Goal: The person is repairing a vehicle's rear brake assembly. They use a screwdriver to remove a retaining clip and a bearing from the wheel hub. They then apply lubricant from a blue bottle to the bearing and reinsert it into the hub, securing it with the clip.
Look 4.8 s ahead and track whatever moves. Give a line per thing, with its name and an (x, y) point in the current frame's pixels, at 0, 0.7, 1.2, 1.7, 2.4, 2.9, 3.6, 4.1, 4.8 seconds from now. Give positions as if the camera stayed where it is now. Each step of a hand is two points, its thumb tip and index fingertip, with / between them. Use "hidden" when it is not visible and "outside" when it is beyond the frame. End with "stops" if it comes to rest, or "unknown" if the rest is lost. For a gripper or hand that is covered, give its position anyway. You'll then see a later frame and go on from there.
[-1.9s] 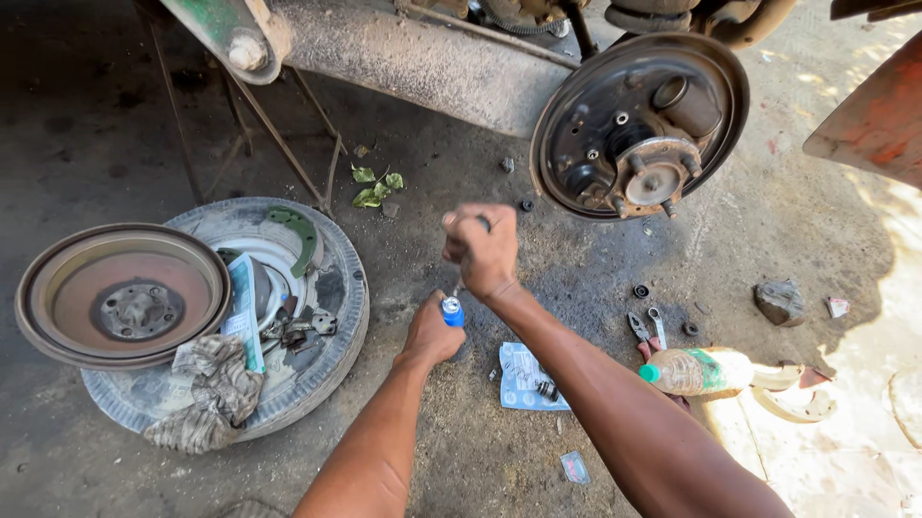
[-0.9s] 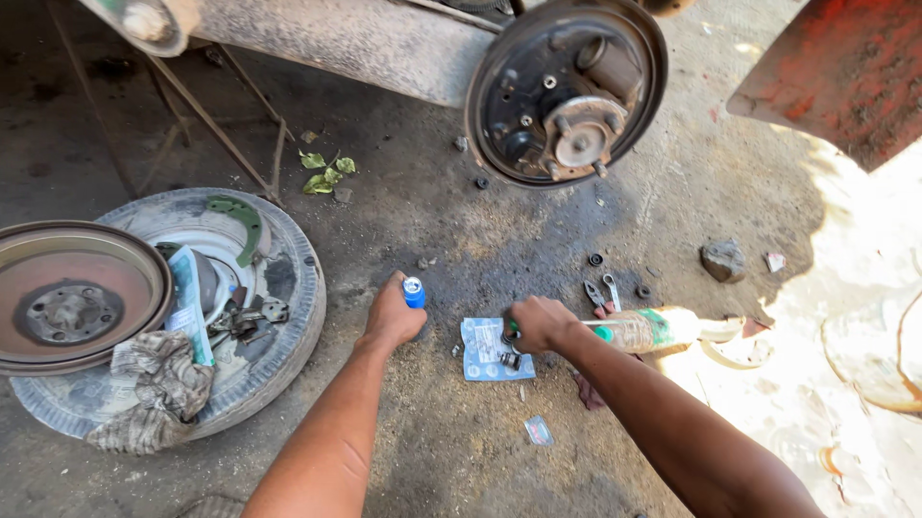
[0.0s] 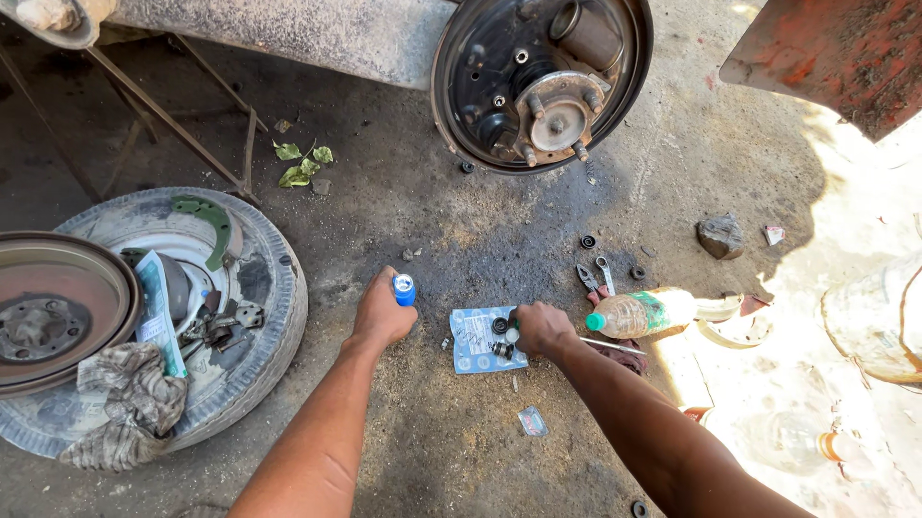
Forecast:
blue brake fluid bottle: (403, 295) (406, 293) (408, 267) (410, 256) stops
green-handled screwdriver: (573, 337) (510, 294) (510, 286) (514, 284) stops
small white bottle cap: (511, 335) (478, 300) (483, 294) (488, 292) stops
left hand: (404, 309)/(396, 280) (419, 315)/(416, 267) (429, 303)/(447, 256) (429, 295)/(454, 252) (426, 286)/(456, 252) (433, 281)/(457, 256) (436, 276)/(458, 256) (434, 276)/(459, 254) (434, 283)/(456, 247)
right hand: (525, 338)/(516, 323) (480, 316)/(489, 293) (479, 307)/(486, 289) (483, 305)/(490, 288) stops

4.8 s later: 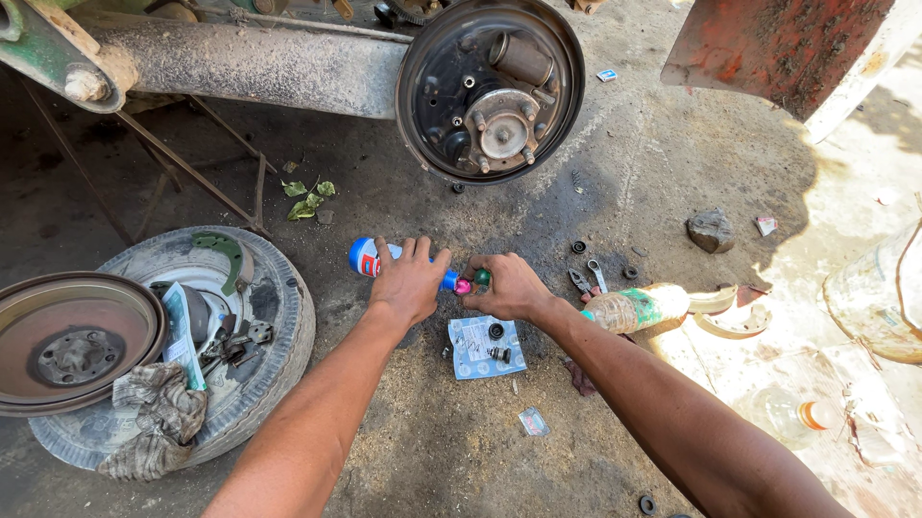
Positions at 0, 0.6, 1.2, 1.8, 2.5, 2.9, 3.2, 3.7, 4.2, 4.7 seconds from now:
blue brake fluid bottle: (395, 263) (395, 261) (411, 267) (374, 298) stops
green-handled screwdriver: (494, 282) (494, 281) (497, 272) (519, 287) (589, 342) (588, 351) (581, 350) (582, 348) (582, 357) (573, 359)
small white bottle cap: (462, 286) (463, 284) (463, 275) (484, 292) (519, 330) (519, 334) (517, 335) (511, 341) (504, 346) (504, 346)
small metal piston with black seal: (500, 354) (500, 354) (500, 354) (500, 354) (500, 354) hidden hidden hidden (468, 309) (464, 311)
left hand: (422, 292)/(440, 257) (420, 287)/(439, 256) (414, 288)/(402, 247) (393, 304)/(365, 279) (469, 321)/(469, 307) (491, 375)/(512, 365) (497, 361)/(502, 362) (474, 335)/(471, 327) (464, 312)/(460, 310) (463, 308)/(450, 312)
right hand: (468, 304)/(472, 285) (469, 303)/(472, 282) (469, 292)/(475, 275) (489, 306)/(492, 288) (527, 338)/(520, 322) (525, 342)/(522, 329) (522, 343)/(520, 334) (526, 347)/(515, 330) (541, 355)/(511, 344) (534, 360)/(525, 360)

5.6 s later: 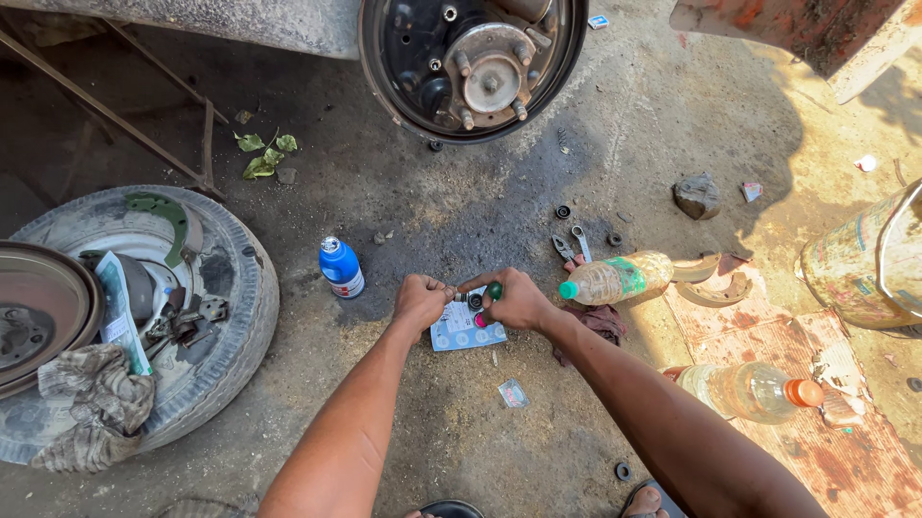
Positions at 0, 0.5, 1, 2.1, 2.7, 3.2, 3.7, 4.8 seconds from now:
green-handled screwdriver: (506, 296) (558, 312) (553, 310) (560, 299) (559, 294) (562, 300) (562, 293) (553, 294)
small metal piston with black seal: (454, 295) (456, 291) (459, 284) (456, 264) (457, 265) (456, 263) (455, 266) (446, 257)
left hand: (452, 294)/(446, 297) (453, 288)/(448, 292) (455, 283)/(450, 285) (443, 260)/(443, 262) (447, 259)/(447, 265) (441, 260)/(444, 263) (452, 260)/(451, 266) (440, 253)/(441, 260)
right hand: (486, 319)/(464, 292) (504, 322)/(463, 285) (489, 322)/(464, 276) (506, 311)/(464, 266) (502, 314)/(465, 263) (510, 322)/(466, 274) (502, 307)/(460, 258) (493, 310)/(456, 258)

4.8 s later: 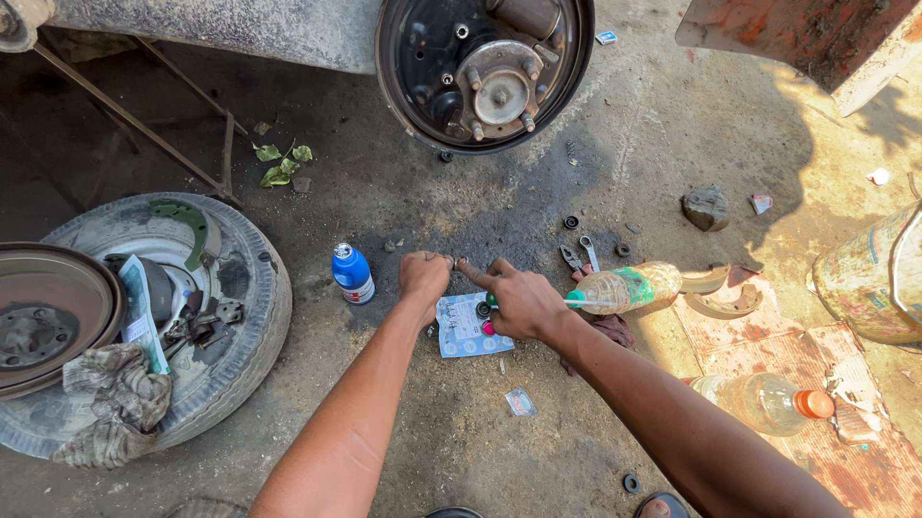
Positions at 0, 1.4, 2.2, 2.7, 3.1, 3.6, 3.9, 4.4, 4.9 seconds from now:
green-handled screwdriver: (559, 301) (492, 291) (503, 289) (522, 328) (520, 331) (554, 309) (558, 302) (501, 288) (569, 336)
small metal piston with black seal: (454, 263) (448, 283) (456, 280) (460, 280) (466, 273) (449, 264) (452, 258) (461, 277) (449, 267)
left hand: (449, 260)/(450, 266) (436, 280)/(439, 292) (447, 273)/(447, 283) (450, 273)/(446, 276) (455, 272)/(448, 274) (438, 256)/(440, 269) (441, 251)/(440, 268) (453, 271)/(450, 275) (437, 264)/(437, 266)
right hand: (500, 316)/(465, 264) (473, 310)/(447, 275) (486, 308)/(466, 271) (484, 307)/(475, 291) (480, 306)/(468, 293) (495, 318)/(458, 260) (498, 312)/(463, 255) (493, 307)/(462, 264) (517, 338)/(489, 322)

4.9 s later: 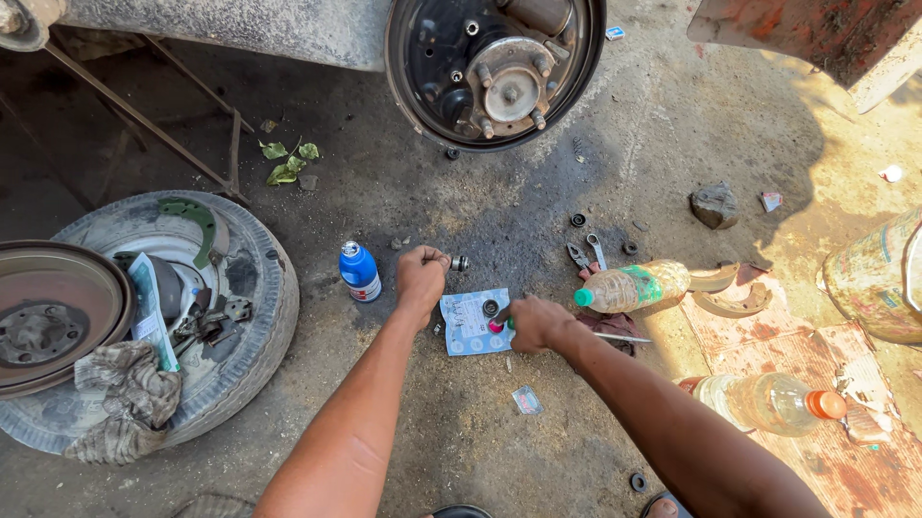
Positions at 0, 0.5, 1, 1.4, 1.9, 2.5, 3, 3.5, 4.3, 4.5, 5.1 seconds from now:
green-handled screwdriver: (579, 332) (571, 342) (530, 311) (631, 240) (653, 139) (589, 141) (582, 125) (598, 120) (599, 90) (628, 145) (648, 111)
small metal piston with black seal: (458, 263) (443, 276) (448, 270) (468, 181) outside outside outside outside (415, 9) (404, 13) (339, 41)
left hand: (446, 261)/(446, 262) (433, 273)/(432, 277) (436, 265)/(434, 271) (464, 158)/(457, 162) outside outside outside outside outside outside/(380, 2) (315, 8)/(316, 18)
right hand: (527, 334)/(499, 318) (532, 346)/(510, 333) (529, 328)/(499, 316) (587, 203)/(553, 153) (626, 78)/(608, 7) (575, 78)/(559, 11) (577, 65)/(562, 8) (587, 51)/(573, 12) (596, 113)/(577, 21) (600, 85)/(572, 25) (592, 25)/outside

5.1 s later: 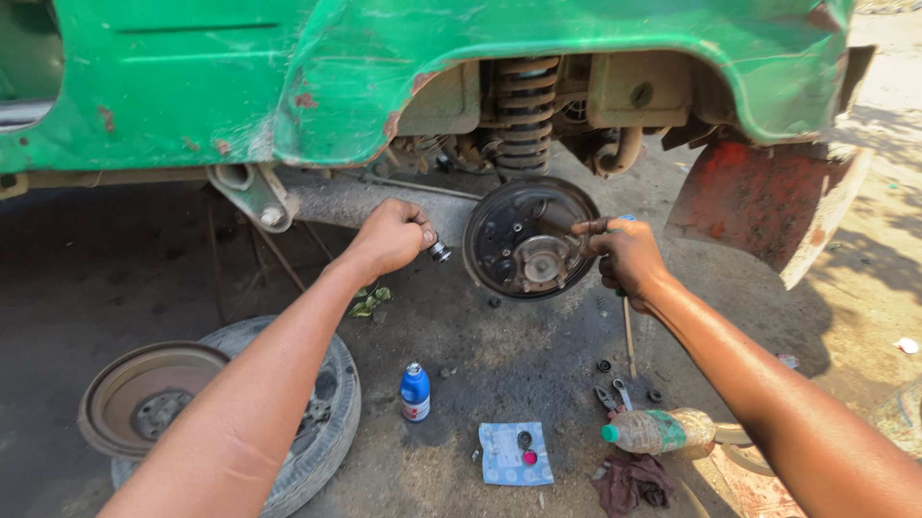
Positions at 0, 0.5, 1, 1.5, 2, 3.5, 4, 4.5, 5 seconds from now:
green-handled screwdriver: (627, 299) (380, 412) (326, 451) (382, 303) (557, 276) (653, 298) (636, 286) (640, 304) (586, 303)
small metal piston with black seal: (438, 250) (299, 331) (289, 337) (352, 273) (496, 211) (509, 232) (558, 248) (603, 242) (586, 238)
dirty grey rag: (218, 475) (218, 475) (225, 478) (329, 315) (509, 277) (512, 274) (530, 272) (522, 274) (522, 274)
left hand: (429, 235)/(427, 238) (291, 316)/(292, 319) (277, 324)/(276, 326) (334, 269)/(344, 275) (477, 199)/(475, 212) (503, 219)/(503, 217) (561, 234)/(555, 231) (493, 221)/(514, 194) (561, 243)/(575, 210)
right hand: (586, 250)/(574, 231) (318, 459)/(276, 443) (257, 482)/(248, 472) (345, 308)/(367, 313) (526, 288)/(514, 253) (582, 248)/(581, 236) (570, 241)/(570, 234) (616, 228)/(617, 238) (592, 223)/(588, 241)

